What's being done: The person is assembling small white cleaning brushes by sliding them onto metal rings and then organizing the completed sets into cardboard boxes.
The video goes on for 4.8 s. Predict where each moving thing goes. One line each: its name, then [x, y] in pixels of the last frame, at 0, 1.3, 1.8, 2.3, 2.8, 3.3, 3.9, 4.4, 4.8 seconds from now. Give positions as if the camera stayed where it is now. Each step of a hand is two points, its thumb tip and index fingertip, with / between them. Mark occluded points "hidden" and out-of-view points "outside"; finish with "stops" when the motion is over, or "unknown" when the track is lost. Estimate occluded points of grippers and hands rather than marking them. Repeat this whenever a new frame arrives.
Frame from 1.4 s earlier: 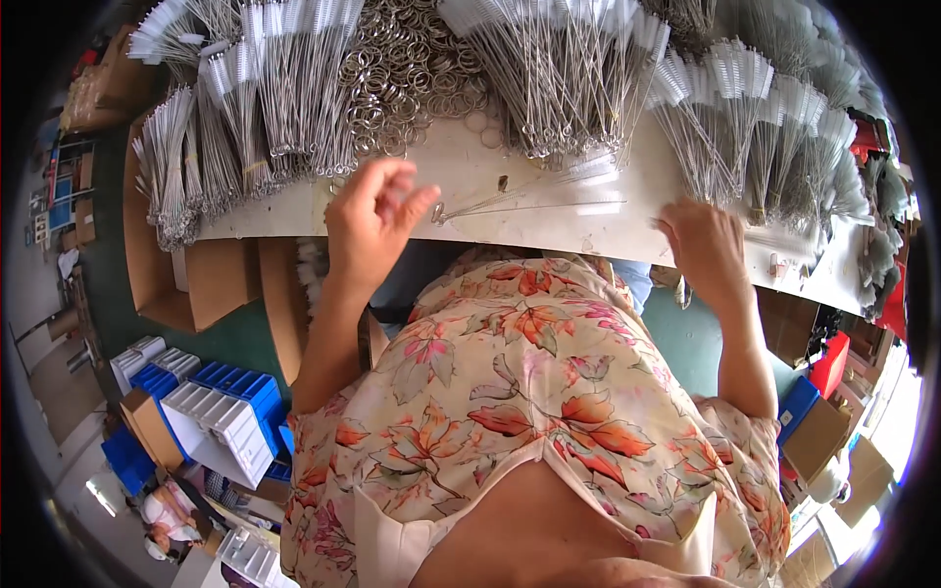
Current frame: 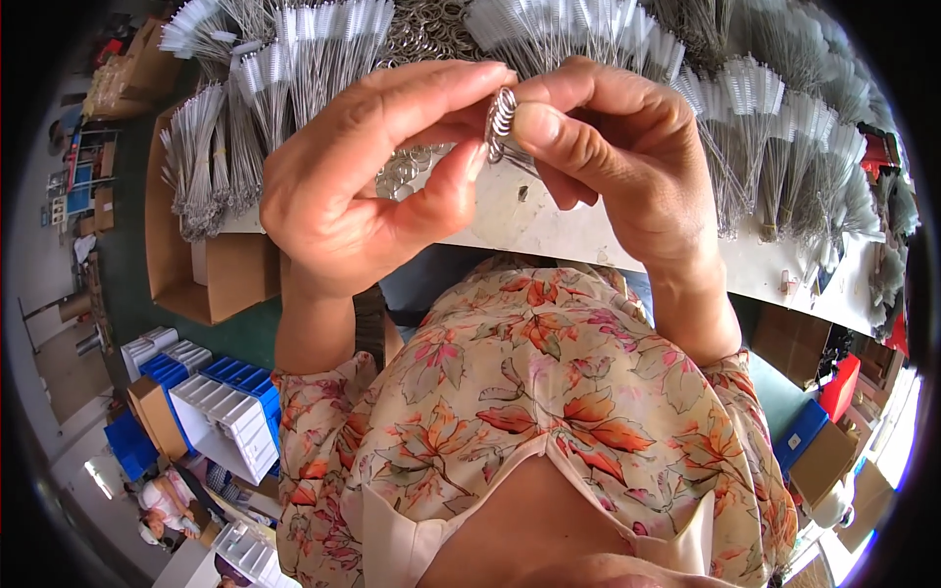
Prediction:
white brush set on a metal ring: [503, 135] [442, 157] [260, 307] hidden hidden hidden hidden hidden hidden
left hand: [451, 133]/[460, 64] [408, 93]/[439, 86] [209, 254]/[241, 252] [380, 231]/[379, 223] [295, 267]/[294, 264] outside outside outside outside
right hand: [524, 118]/[505, 117] [476, 137]/[471, 121] [458, 170]/[462, 158] [468, 207]/[468, 202] [470, 203]/[468, 198] [626, 59]/[618, 45] outside unknown

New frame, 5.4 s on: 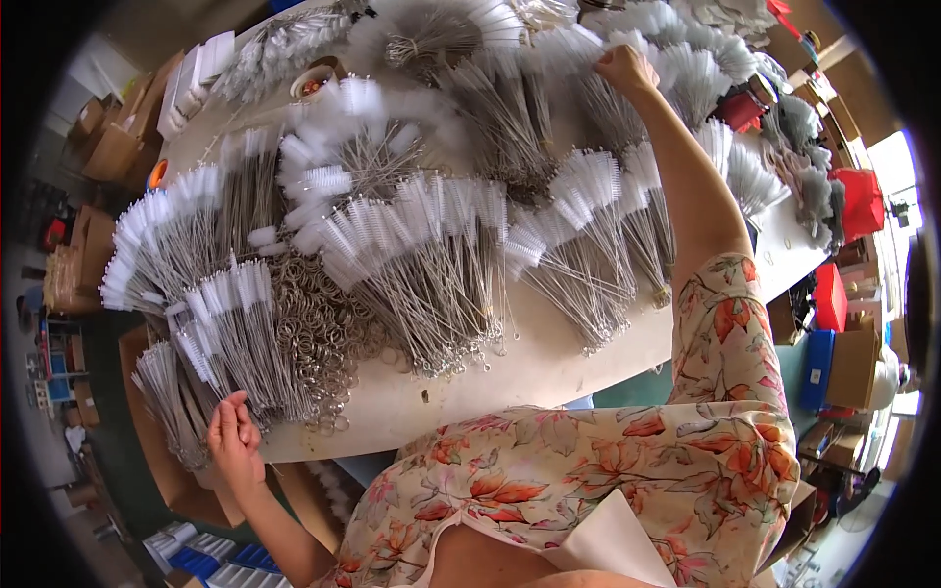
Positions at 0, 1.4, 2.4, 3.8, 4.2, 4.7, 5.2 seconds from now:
bunch of white wire brushes: [600, 56] [566, 319] [568, 339] [374, 403] [375, 410] [364, 408] [372, 423]
metal ring: hidden hidden [389, 356] [342, 421] [359, 423] stops
left hand: [221, 402]/[239, 395] [448, 399]/[444, 392] [385, 363]/[382, 352] [340, 427]/[313, 399] [361, 426]/[352, 405] [350, 424]/[335, 405] [346, 426]/[342, 402]
right hand: [599, 59]/[606, 59] [490, 354]/[504, 353] [516, 359]/[523, 356] [364, 424]/[372, 421] [368, 424]/[371, 418] [361, 420]/[361, 417] [372, 438]/[377, 435]

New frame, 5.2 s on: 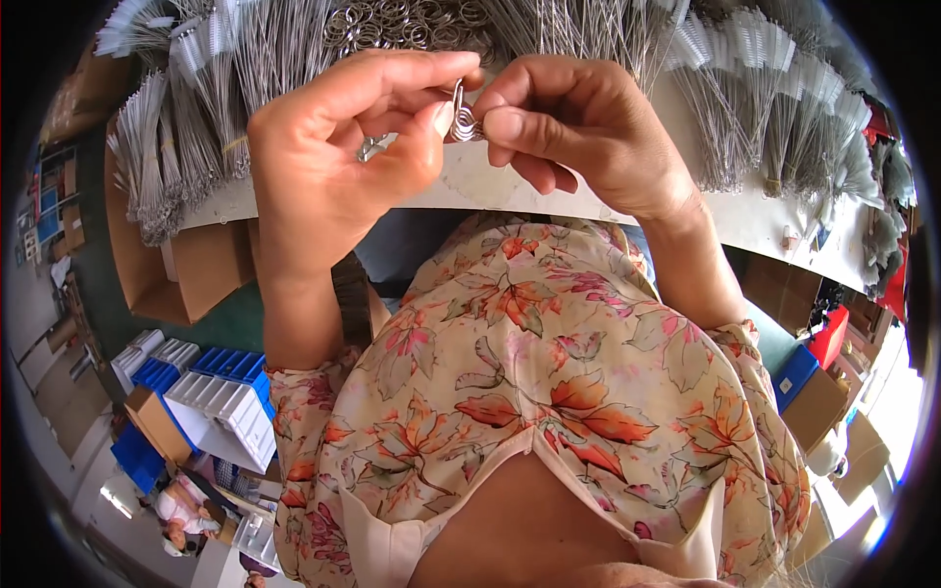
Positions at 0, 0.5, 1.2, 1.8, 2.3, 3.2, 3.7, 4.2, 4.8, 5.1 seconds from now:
bunch of white wire brushes: [473, 126] [559, 167] [539, 167] stops
metal ring: [459, 103] [431, 195] [425, 181] stops
bunch of small white wire brushes: hidden hidden hidden hidden [737, 53] [833, 174] [828, 190] [896, 191] outside [398, 64]
left hand: [436, 109]/[457, 57] [271, 24]/[267, 21] [131, 77]/[135, 75] [173, 127]/[174, 132] [139, 109]/[135, 110] [183, 101]/[195, 93] [193, 113]/[206, 106] [210, 108]/[227, 97] outside outside
right hand: [489, 132]/[487, 140] [470, 188]/[449, 180] outside [765, 92]/[764, 85] [744, 77]/[745, 80] [823, 180]/[830, 187] [823, 208]/[823, 199] [885, 174]/[883, 180] outside outside

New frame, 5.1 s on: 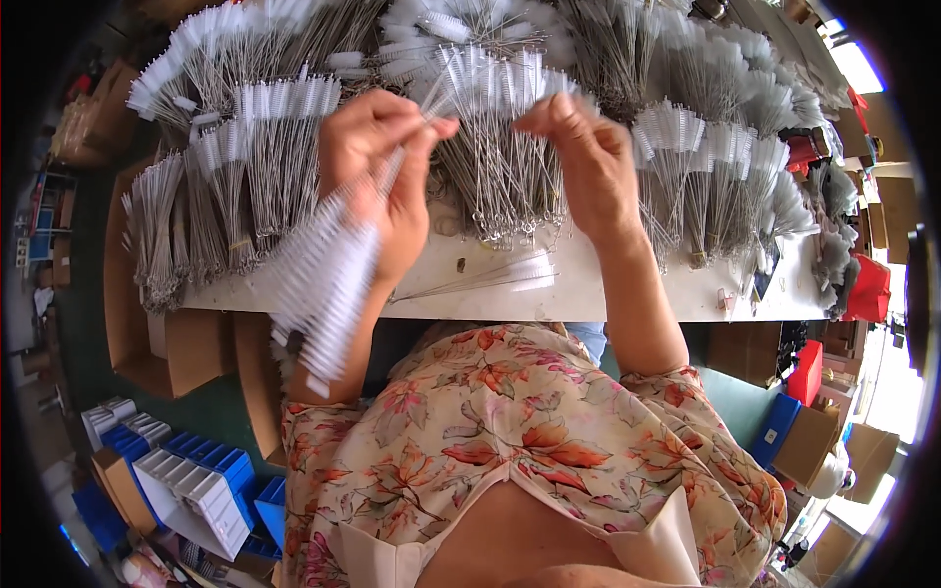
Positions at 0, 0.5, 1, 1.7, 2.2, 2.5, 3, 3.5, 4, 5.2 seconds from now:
bunch of white wire brushes: [482, 281] [482, 281] [477, 275] [468, 265] [429, 258] [440, 244] [433, 243] [431, 227] [452, 242] [344, 265]
metal ring: [389, 294] [389, 294] [388, 279] [387, 250] [409, 234] [417, 217] [394, 204] [395, 188] [421, 202] [310, 204]
bunch of small white wire brushes: [368, 213] [496, 222] [495, 278] [477, 281] [440, 282] [441, 205] [432, 244] [431, 229] [452, 243] [343, 268]
left hand: [433, 130]/[414, 109] [468, 197]/outside [494, 297]/[479, 267] [376, 236]/[378, 233] [400, 247]/[414, 214] [385, 230]/[390, 168] [353, 211]/[371, 150] [360, 205]/[379, 140] [404, 191]/[410, 175] [265, 201]/[297, 169]
right hand: [554, 108]/[525, 104] [463, 184]/[447, 202] [490, 281]/[489, 295] [425, 289]/[419, 284] [440, 286]/[431, 288] [452, 206]/[429, 200] [423, 226]/[420, 214] [438, 186]/[417, 173] [446, 211]/[435, 191] [341, 230]/[343, 207]

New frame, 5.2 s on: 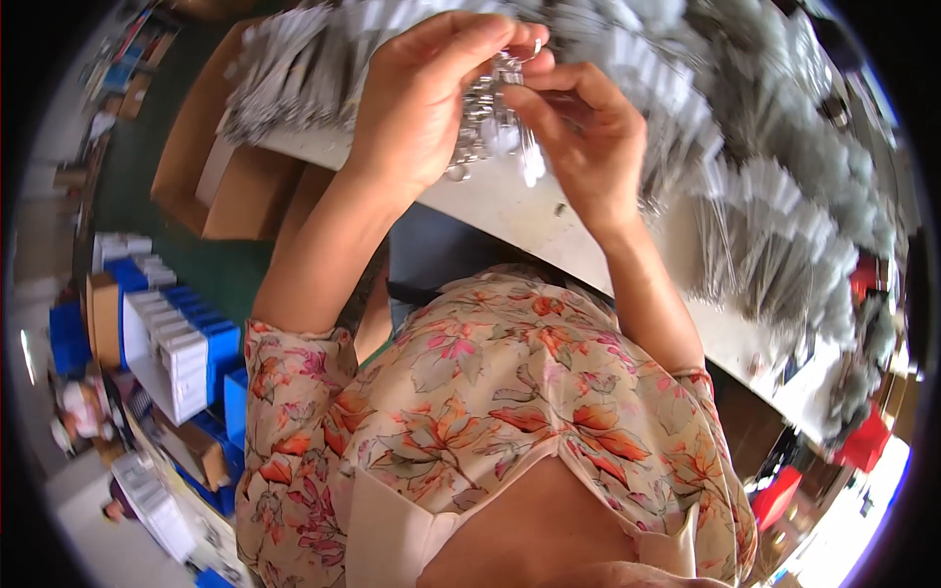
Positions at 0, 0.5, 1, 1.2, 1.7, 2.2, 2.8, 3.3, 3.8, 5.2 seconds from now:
bunch of white wire brushes: [512, 118] [324, 240] hidden hidden hidden hidden hidden hidden hidden hidden
bunch of small white wire brushes: [512, 118] [324, 240] hidden hidden hidden hidden hidden hidden hidden hidden
bunch of white wire brushes: hidden hidden hidden hidden hidden [705, 49] [716, 7] [809, 141] [816, 102] [591, 215]
left hand: [483, 28]/[521, 23] [364, 230]/[363, 232] [396, 216]/[396, 211] [339, 204]/[339, 205] outside outside outside outside [387, 8]/[412, 16] [631, 162]/[642, 150]
right hand: [515, 96]/[525, 81] [520, 222]/[520, 219] [519, 221]/[520, 218] [525, 219]/[522, 215] [607, 184]/[604, 174] [710, 57]/[708, 61] [717, 12]/[713, 16] [811, 140]/[816, 148] [824, 95]/[820, 93] [666, 127]/[642, 114]

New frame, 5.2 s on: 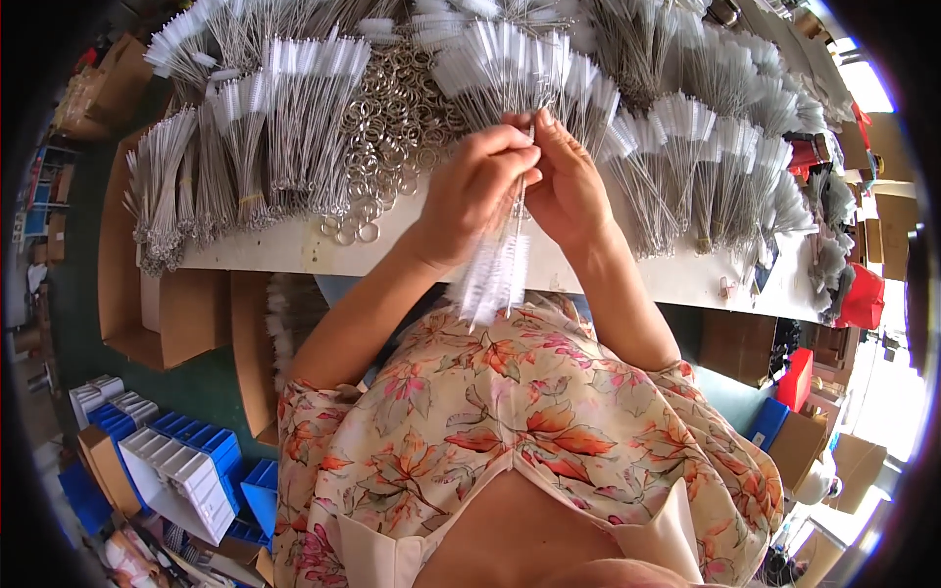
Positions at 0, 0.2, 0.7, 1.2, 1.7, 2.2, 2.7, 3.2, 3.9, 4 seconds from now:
bunch of white wire brushes: [507, 235] [601, 205] [547, 265] [597, 242] [522, 200] [558, 176] [451, 159] [451, 188] [462, 215] [463, 213]
metal ring: hidden hidden hidden [447, 178] [462, 156] [456, 178] [436, 154] [439, 186] stops
left hand: [528, 167]/[535, 153] [512, 225]/[520, 204] [507, 277]/[504, 260] [451, 182]/[446, 172] [449, 152]/[460, 145] [447, 186]/[459, 148] [415, 168]/[423, 117] [408, 193]/[430, 148] [416, 200]/[435, 158] [422, 197]/[438, 157]
right hand: [553, 112]/[524, 109] [568, 157]/[556, 172] [518, 270]/[513, 275] [543, 234]/[540, 231] [471, 198]/[468, 185] [474, 211]/[469, 200] [459, 157]/[447, 160] [462, 197]/[458, 185] [464, 195]/[454, 187] [466, 187]/[456, 180]

